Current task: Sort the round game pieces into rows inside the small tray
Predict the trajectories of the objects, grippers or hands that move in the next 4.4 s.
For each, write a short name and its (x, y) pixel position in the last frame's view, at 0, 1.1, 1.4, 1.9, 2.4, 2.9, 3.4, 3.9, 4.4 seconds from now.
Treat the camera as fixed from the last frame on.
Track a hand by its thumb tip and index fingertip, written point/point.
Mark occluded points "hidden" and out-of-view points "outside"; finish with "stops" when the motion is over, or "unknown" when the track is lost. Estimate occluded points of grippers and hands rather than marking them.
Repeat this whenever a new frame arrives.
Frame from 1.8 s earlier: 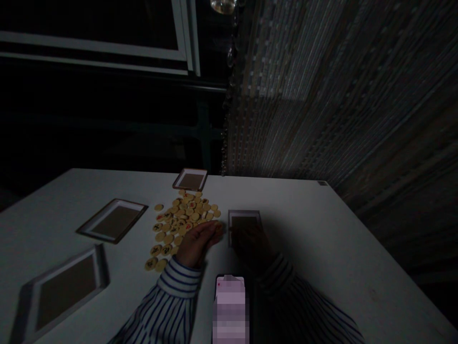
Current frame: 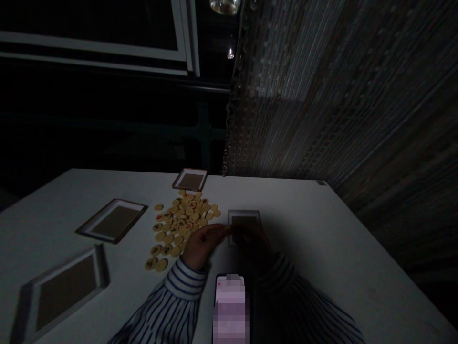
left hand: (225, 231)/(224, 227) (230, 234)/(229, 232) (228, 234)/(227, 233) (227, 233)/(228, 232) (225, 240)/(226, 232) (223, 244)/(228, 233) stops
right hand: (236, 230)/(230, 229) (236, 230)/(231, 231) (231, 236)/(228, 230) (235, 235)/(233, 230) (237, 238)/(234, 237) (236, 240)/(235, 240) stops

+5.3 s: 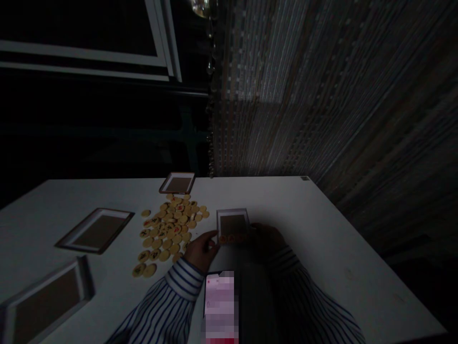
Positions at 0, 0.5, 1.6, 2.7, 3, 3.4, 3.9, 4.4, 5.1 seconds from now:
left hand: (216, 245)/(216, 233) (217, 242)/(216, 231) (163, 239)/(167, 231) (173, 240)/(175, 230) (178, 242)/(177, 230) stops
right hand: (251, 230)/(249, 227) (255, 226)/(252, 222) (185, 237)/(189, 233) (187, 231)/(188, 233) (179, 229)/(183, 237) (178, 230)/(180, 238) (178, 231)/(181, 235) (179, 232)/(179, 233) (186, 226)/(187, 229)

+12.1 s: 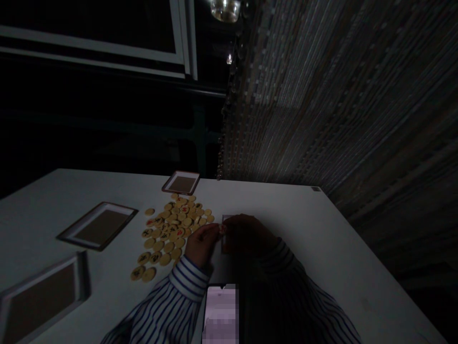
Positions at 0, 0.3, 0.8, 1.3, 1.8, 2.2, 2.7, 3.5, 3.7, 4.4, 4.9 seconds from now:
left hand: (220, 229)/(220, 227) (220, 229)/(219, 226) (219, 229)/(219, 227) (218, 233)/(220, 229) (218, 235)/(220, 230) (219, 235)/(221, 231) (219, 236)/(221, 231) (208, 226)/(208, 222) (195, 221)/(194, 217) (166, 227)/(166, 221) (178, 231)/(180, 223)

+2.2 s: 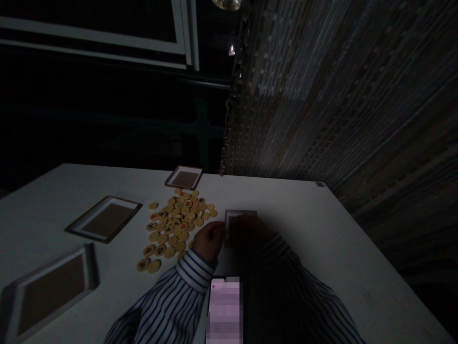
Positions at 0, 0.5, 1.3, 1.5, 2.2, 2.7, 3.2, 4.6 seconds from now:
left hand: (222, 229)/(224, 225) (222, 230)/(224, 225) (211, 220)/(212, 216) (199, 215)/(197, 211) (170, 220)/(170, 214) (182, 224)/(184, 217) (184, 225)/(187, 218) (190, 224)/(192, 220)
right hand: (229, 235)/(235, 232) (228, 236)/(233, 232) (244, 211)/(234, 206) (248, 209)/(235, 204) (226, 213)/(220, 206) (206, 215)/(203, 211) (201, 216)/(201, 214) (193, 222)/(194, 225)

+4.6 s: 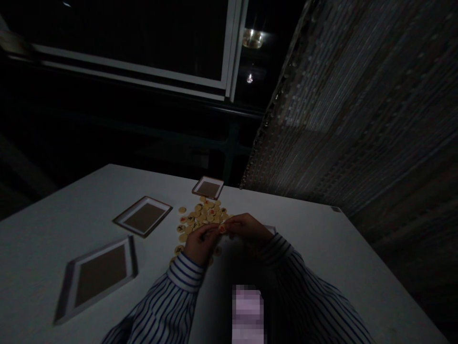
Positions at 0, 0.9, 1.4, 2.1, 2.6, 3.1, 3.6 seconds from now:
round wooden game piece with red character: (223, 228) (224, 230) (221, 232) (230, 231) (253, 228) hidden hidden
left hand: (221, 230)/(221, 227) (225, 235)/(222, 226) (224, 233)/(220, 226) (236, 233)/(228, 226) (260, 230)/(253, 225) (254, 236)/(250, 233) (251, 236)/(250, 234)
right hand: (224, 229)/(223, 232) (231, 235)/(227, 227) (257, 230)/(251, 225) (268, 234)/(261, 229) (273, 234)/(264, 230) (270, 231)/(264, 223) (263, 228)/(257, 222)

